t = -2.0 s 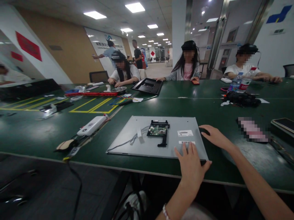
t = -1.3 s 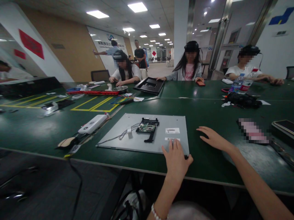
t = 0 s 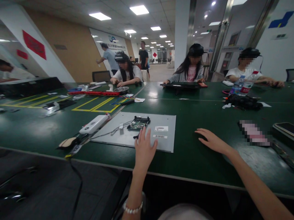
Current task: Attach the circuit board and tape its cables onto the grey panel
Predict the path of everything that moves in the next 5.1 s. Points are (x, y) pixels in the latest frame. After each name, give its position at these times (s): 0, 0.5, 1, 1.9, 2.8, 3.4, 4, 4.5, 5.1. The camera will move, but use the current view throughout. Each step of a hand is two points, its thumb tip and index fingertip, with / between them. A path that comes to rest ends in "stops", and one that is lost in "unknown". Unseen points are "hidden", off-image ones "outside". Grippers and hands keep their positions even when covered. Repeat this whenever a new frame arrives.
circuit board in black bracket with cables: (139, 125) (138, 124) (136, 118) stops
long white tape strip: (121, 129) (121, 129) (121, 129) hidden hidden (120, 122) (123, 110) (133, 109) (145, 108)
left hand: (154, 141)/(150, 130) (143, 131)/(140, 123) (141, 123)/(138, 117) (138, 115)/(137, 116) unknown
right hand: (200, 140)/(195, 132) (200, 140)/(195, 133) (200, 140)/(195, 133) (199, 139)/(194, 132) (199, 140)/(194, 132) (199, 140)/(194, 132) (198, 140)/(194, 132) (197, 139)/(192, 132) (193, 142)/(188, 132)

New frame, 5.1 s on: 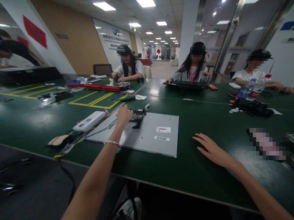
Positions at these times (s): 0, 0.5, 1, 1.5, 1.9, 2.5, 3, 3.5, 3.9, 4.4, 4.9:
grey metal panel: (138, 131) (137, 131) (144, 135) (162, 143) (179, 150) (191, 157) (194, 153) stops
circuit board in black bracket with cables: (136, 116) (136, 116) (136, 116) (136, 116) (136, 116) (136, 116) (136, 116) (136, 116) (136, 116) (184, 136) (185, 137)
left hand: (131, 110)/(128, 106) (123, 115)/(119, 117) (130, 118)/(126, 120) (140, 126)/(136, 127) (151, 135)/(148, 131) (161, 142)/(159, 135) (147, 112)/(149, 112) (147, 114)/(149, 111) (160, 120)/(159, 116) (175, 135)/(168, 125) (174, 143)/(169, 122)
right hand: (198, 149)/(193, 138) (172, 146)/(167, 134) (181, 149)/(176, 138) (199, 153)/(193, 143) (205, 145)/(203, 135) (219, 149)/(217, 140) stops

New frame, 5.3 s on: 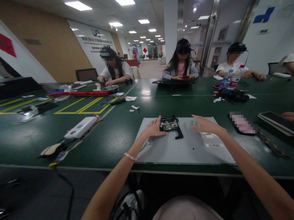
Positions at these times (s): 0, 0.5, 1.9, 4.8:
circuit board in black bracket with cables: (169, 125) (170, 124) (180, 131) (178, 132)
left hand: (168, 134)/(160, 116) (169, 133)/(162, 114) (173, 141)/(171, 120) (146, 123)/(147, 128)
right hand: (193, 127)/(192, 116) (176, 131)/(172, 113) (188, 138)/(185, 120) (198, 127)/(196, 128)

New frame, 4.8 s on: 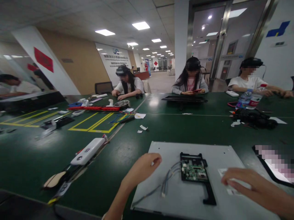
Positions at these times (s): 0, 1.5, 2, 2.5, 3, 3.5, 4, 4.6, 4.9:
small white tape piece: (140, 131) hidden hidden (177, 136) (181, 142) (185, 147) (189, 152) stops
left hand: (160, 160)/(161, 165) (147, 137)/(148, 135) (145, 134)/(145, 135) (176, 137)/(177, 137) (188, 154)/(189, 156) (189, 154)/(189, 156) (189, 155)/(188, 154) (157, 136)/(156, 133) (154, 135)/(154, 132)
right hand: (229, 181)/(225, 180) (229, 145)/(227, 141) (228, 146)/(226, 142) (225, 147)/(221, 145) (210, 154)/(206, 150) (208, 159)/(203, 154) stops

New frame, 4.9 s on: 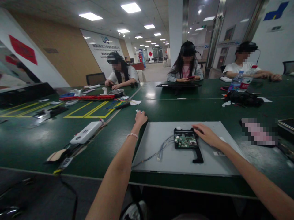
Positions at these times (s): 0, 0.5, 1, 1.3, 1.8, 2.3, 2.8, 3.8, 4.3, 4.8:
long white tape strip: (138, 111) (145, 119) (154, 130) (162, 140) (165, 144) (166, 145) (164, 144) (161, 139) (161, 141) (162, 149)
left hand: (147, 117)/(147, 114) (155, 117)/(155, 111) (168, 145)/(172, 138) (168, 151)/(174, 147) (161, 143)/(160, 134) (166, 146)/(166, 147) (164, 148)/(166, 145) (161, 146)/(163, 143) (163, 149)/(163, 144) (165, 151)/(163, 143)
right hand: (196, 131)/(192, 127) (196, 131)/(192, 127) (197, 131)/(192, 127) (197, 131)/(192, 127) (196, 131)/(192, 127) (196, 131)/(191, 126) (178, 152)/(170, 148) (169, 152)/(167, 153) (168, 173)/(164, 154) (169, 177)/(166, 158)

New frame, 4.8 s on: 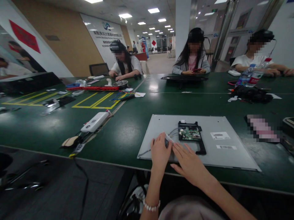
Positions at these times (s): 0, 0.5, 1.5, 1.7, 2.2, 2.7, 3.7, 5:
grey metal panel: (191, 139) (189, 137) (179, 137) (172, 136) (160, 133) (148, 129) (141, 127) (140, 126)
circuit board in black bracket with cables: (190, 133) (190, 133) (190, 133) (190, 133) (190, 133) (190, 133) (141, 120) (135, 115)
long white tape strip: (168, 139) (170, 140) (149, 141) (149, 141) (149, 141) (149, 141) (149, 141) hidden
left hand: (169, 141)/(167, 134) (170, 141)/(166, 133) (166, 143)/(166, 134) (167, 143)/(166, 133) (167, 142)/(166, 133) (167, 142)/(166, 134) (146, 127)/(143, 121) (119, 123)/(120, 123)
right hand: (172, 164)/(170, 148) (229, 153)/(227, 141) (217, 161)/(216, 150) (207, 161)/(205, 150) (184, 163)/(185, 147) (171, 157)/(171, 142) (164, 154)/(164, 141) (164, 154)/(163, 142)

